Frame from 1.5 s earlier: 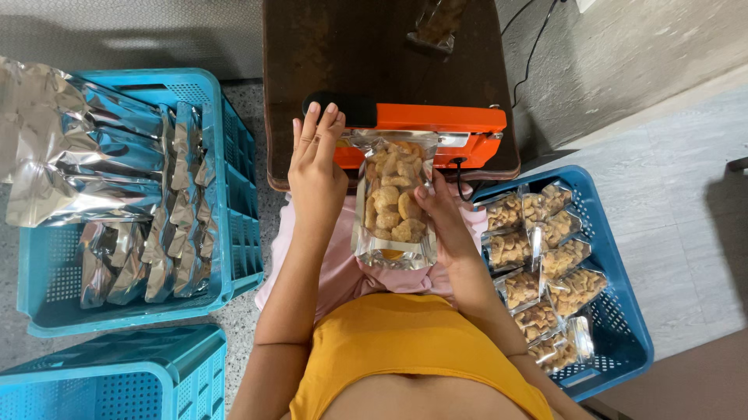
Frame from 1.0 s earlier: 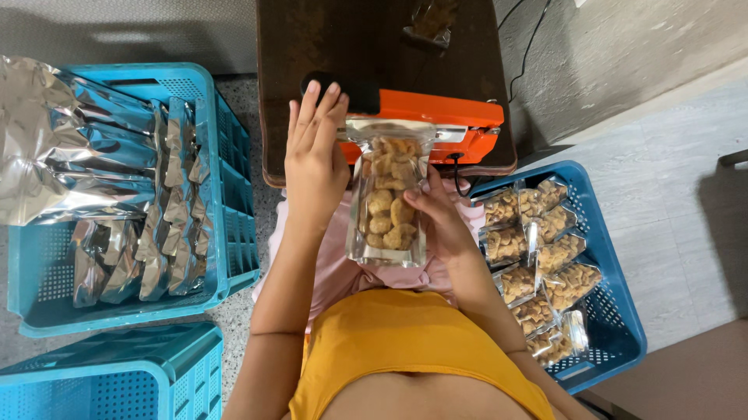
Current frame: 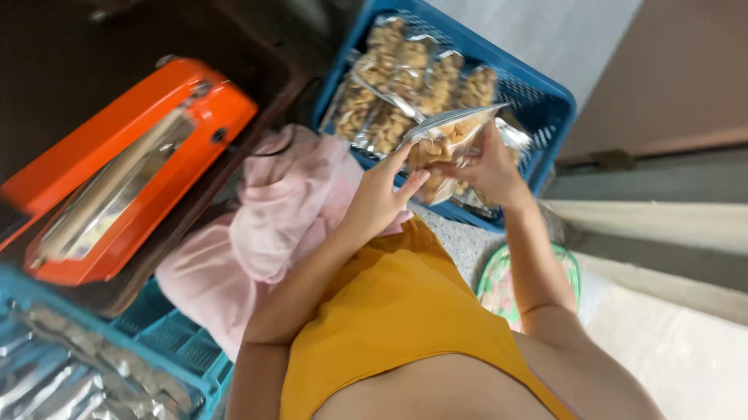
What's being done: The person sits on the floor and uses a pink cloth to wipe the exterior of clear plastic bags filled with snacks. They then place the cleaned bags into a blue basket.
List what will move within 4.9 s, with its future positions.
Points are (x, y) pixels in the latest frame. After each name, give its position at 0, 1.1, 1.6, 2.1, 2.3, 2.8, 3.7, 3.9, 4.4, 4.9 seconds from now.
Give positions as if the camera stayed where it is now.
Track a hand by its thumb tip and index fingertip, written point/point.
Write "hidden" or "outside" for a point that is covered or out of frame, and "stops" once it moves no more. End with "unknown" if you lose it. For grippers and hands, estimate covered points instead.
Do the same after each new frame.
clear snack bag: (446, 149) (531, 160) hidden hidden hidden hidden (510, 149) stops
clear snack bag: outside outside outside outside outside outside (277, 172) (282, 173) stops
orange heat sealer with black handle: (117, 169) (117, 169) (117, 169) (117, 169) (117, 169) (117, 169) (173, 105) (179, 108) (184, 111) (189, 110)
left hand: (423, 177)/(410, 148) (473, 185)/(479, 178) (328, 120)/(341, 101) (133, 197)/(136, 173) (116, 186)/(118, 162) (145, 152)/(127, 127) (86, 159)/(71, 142) (97, 163)/(81, 148) (107, 166)/(88, 152) (110, 166)/(90, 152)
right hand: (435, 168)/(462, 109) (515, 161)/(534, 144) outside unknown

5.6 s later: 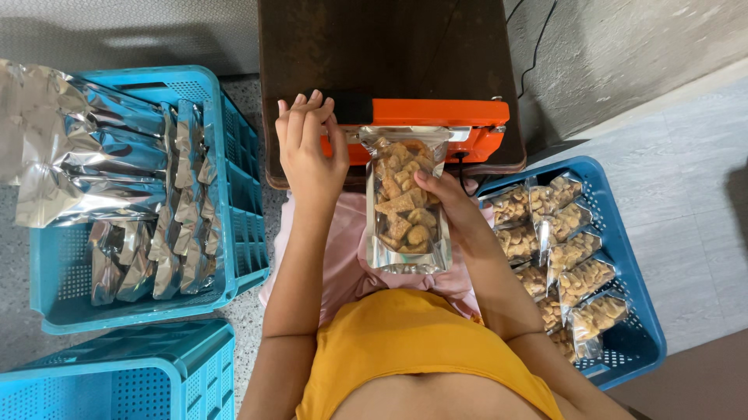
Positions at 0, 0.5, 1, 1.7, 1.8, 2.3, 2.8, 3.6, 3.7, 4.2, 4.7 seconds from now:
clear snack bag: (598, 316) (598, 316) (598, 316) (598, 316) (598, 316) (610, 323) (593, 349) stops
clear snack bag: (408, 199) (407, 199) (408, 197) (461, 220) (486, 222) (546, 233) (515, 214) stops
clear snack bag: (584, 280) (584, 280) (584, 280) (584, 280) (584, 280) (584, 280) (584, 280) (587, 320) (589, 320) (581, 312) (581, 312)
clear snack bag: (573, 251) (573, 251) (573, 251) (573, 251) (573, 251) (573, 251) (573, 251) (573, 251) (573, 251) (580, 284) (567, 274)
clear snack bag: (565, 222) (565, 222) (565, 222) (565, 222) (565, 222) (565, 222) (565, 222) (565, 222) (565, 222) (565, 222) (562, 249)
orange heat sealer with black handle: (407, 118) (405, 117) (406, 116) (387, 132) stops
left hand: (329, 121)/(330, 104) (328, 120)/(329, 104) (331, 113)/(335, 97) (463, 240)/(449, 187) (493, 270)/(481, 201) (540, 281)/(557, 222) (506, 245)/(532, 203) (505, 249)/(525, 207) (504, 253)/(526, 210) (509, 253)/(545, 236) (512, 253)/(545, 233)
right hand: (418, 174)/(398, 168) (418, 173)/(397, 168) (423, 174)/(401, 168) (477, 225)/(477, 199) (498, 231)/(503, 207) (583, 301)/(587, 296) (575, 340)/(610, 352) (562, 297)/(568, 302) (567, 284)/(575, 291) (556, 271)/(564, 272) (550, 235)/(562, 224)

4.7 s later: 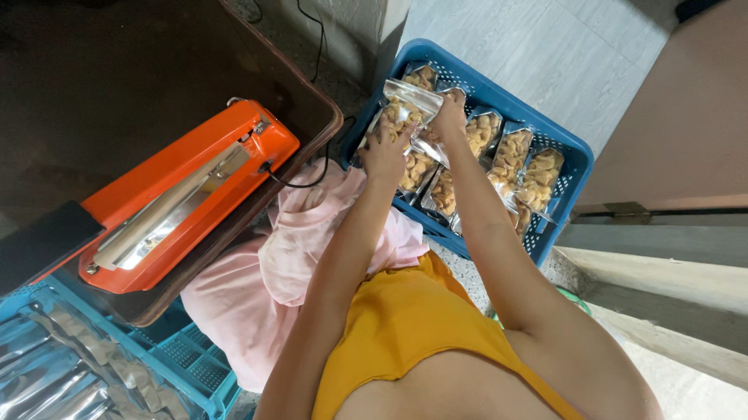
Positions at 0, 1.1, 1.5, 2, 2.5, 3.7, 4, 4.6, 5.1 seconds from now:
clear snack bag with silver back: (77, 418) (77, 418) (77, 418) (77, 418) (77, 418) (77, 418) outside outside (222, 340)
pink cloth: (313, 228) (320, 234) (306, 256) (282, 262) (276, 268) (228, 296) (165, 341) (193, 326) (251, 292)
left hand: (407, 159)/(415, 120) (312, 242)/(298, 228) (226, 303)/(220, 294) (305, 337)/(296, 317) (227, 298)/(212, 295) outside outside outside outside
right hand: (433, 109)/(435, 91) (341, 197)/(327, 182) (312, 230)/(305, 218) (350, 228)/(355, 217) (295, 300)/(280, 280) (146, 411)/(124, 381) outside outside (203, 380)/(191, 378)

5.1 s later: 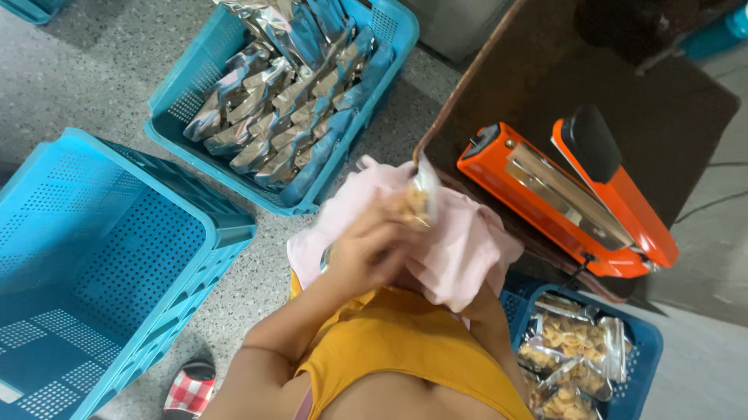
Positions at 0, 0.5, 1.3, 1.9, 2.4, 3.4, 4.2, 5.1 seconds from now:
clear snack bag with silver back: (397, 212) (414, 256) (405, 255) (408, 256) (403, 253) (393, 251) (390, 250) (408, 207)
pink cloth: (462, 245) (487, 268) (502, 242) (482, 216) (477, 214) (471, 223) (470, 233) (472, 224)
left hand: (402, 243)/(411, 237) (462, 221)/(456, 196) (450, 211)/(445, 206) (439, 204)/(447, 196) (428, 193)/(437, 197) (391, 203)/(396, 199) (385, 212)/(396, 202) (443, 235)/(425, 181)
right hand: (433, 247)/(430, 234) (491, 256)/(486, 249) (467, 256)/(488, 223) (448, 218)/(453, 201) (455, 224)/(451, 206) (445, 220)/(449, 193) (447, 216)/(448, 202) (467, 208)/(459, 194)

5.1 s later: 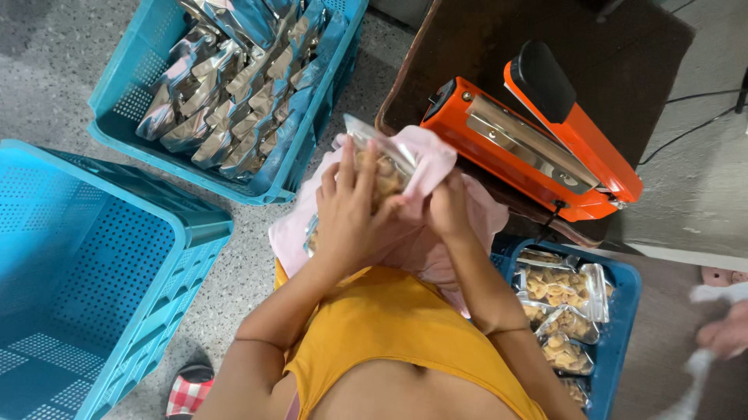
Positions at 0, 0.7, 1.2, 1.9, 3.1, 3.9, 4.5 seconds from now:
clear snack bag with silver back: (372, 181) (331, 141) (318, 143) (338, 115) (220, 101) outside (505, 4)
pink cloth: (432, 187) (413, 207) (417, 202) (406, 208) (394, 201) (417, 207) (413, 198)
left hand: (401, 200)/(374, 146) (327, 180)/(325, 159) (304, 175)/(316, 171) (289, 124)/(307, 91) (225, 121)/(199, 92) outside outside
right hand: (426, 171)/(416, 158) (361, 225)/(368, 198) (360, 222)/(375, 187) (364, 227)/(377, 194) (323, 199)/(344, 156) (366, 191)/(370, 174) (384, 182)/(382, 166)

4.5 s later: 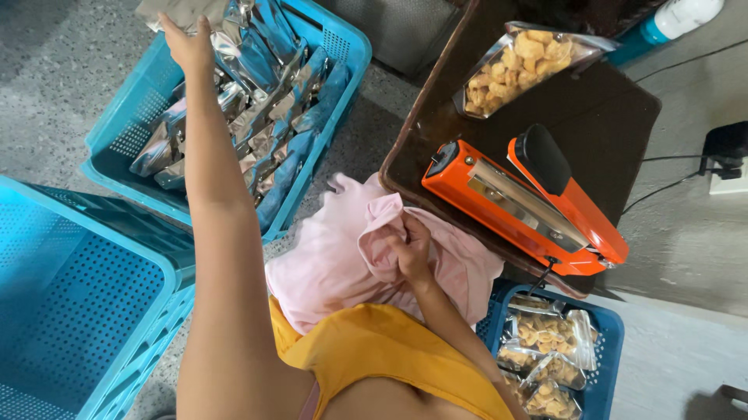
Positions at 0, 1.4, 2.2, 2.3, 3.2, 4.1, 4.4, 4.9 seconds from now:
clear snack bag with silver back: (199, 29) (408, 295) (389, 298) (389, 294) (370, 297) (373, 299) (370, 298) (380, 300)
pink cloth: (415, 247) (451, 271) (437, 236) (444, 235) (414, 224) (407, 226) (408, 223) (412, 228)
left hand: outside (426, 245)/(431, 213) (398, 233)/(399, 215) (396, 232)/(400, 217) (371, 221)/(384, 212) (368, 237)/(369, 225) (356, 234)/(363, 224) (375, 241)/(382, 226)
right hand: (388, 231)/(385, 215) (442, 255)/(440, 241) (403, 255)/(419, 225) (408, 241)/(419, 219) (390, 247)/(393, 219) (386, 236)/(383, 200) (390, 241)/(392, 222) (402, 237)/(397, 218)

